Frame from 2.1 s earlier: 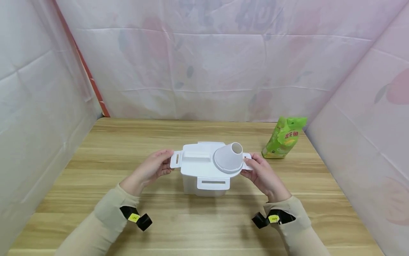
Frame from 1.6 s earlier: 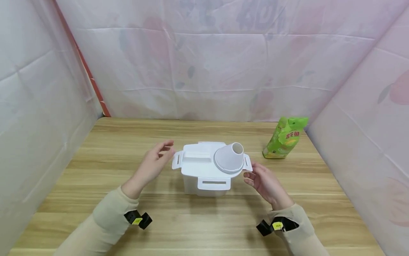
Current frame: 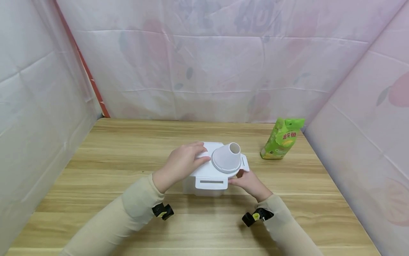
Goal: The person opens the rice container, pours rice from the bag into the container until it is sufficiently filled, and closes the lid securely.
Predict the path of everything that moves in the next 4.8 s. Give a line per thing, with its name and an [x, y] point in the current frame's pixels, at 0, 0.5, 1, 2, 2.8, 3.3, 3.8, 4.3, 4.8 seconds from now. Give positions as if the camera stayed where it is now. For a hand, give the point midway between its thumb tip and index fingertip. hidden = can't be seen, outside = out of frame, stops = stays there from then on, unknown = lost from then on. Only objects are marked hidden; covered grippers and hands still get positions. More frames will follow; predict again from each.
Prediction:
white container lid with spout: [210, 161] [210, 161] [210, 160] [205, 157] [192, 156] [183, 156] [174, 155] [164, 154] [157, 152]
left hand: [215, 157] [216, 157] [216, 157] [210, 155] [194, 151] [184, 152] [174, 150] [164, 151] [156, 151]

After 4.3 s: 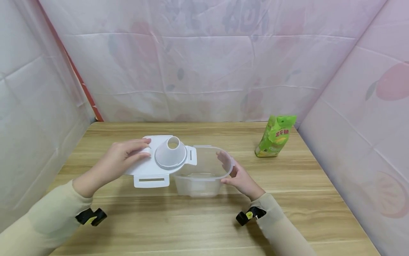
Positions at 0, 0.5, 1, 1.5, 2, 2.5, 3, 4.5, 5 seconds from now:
white container lid with spout: [156, 156] [148, 154] [140, 154] [127, 155] [113, 155] [102, 157] [96, 155] [105, 129] [109, 125]
left hand: [155, 152] [147, 152] [138, 152] [123, 151] [108, 153] [95, 155] [89, 153] [99, 127] [104, 123]

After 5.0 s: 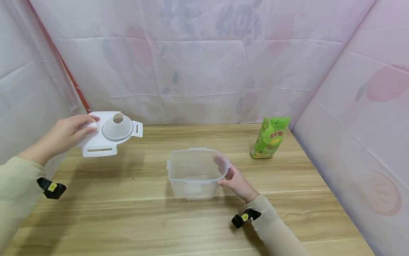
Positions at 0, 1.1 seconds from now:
left hand: [99, 127] [103, 120]

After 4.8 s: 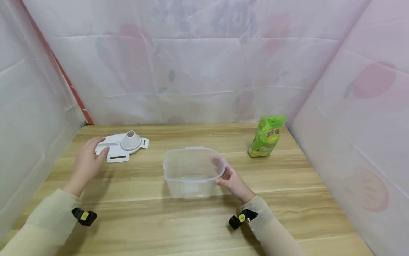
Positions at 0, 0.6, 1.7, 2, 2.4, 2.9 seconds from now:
left hand: [109, 144] [126, 171] [176, 155] stops
right hand: [220, 169] [221, 170] [224, 170] [254, 155] [288, 146] [280, 143]

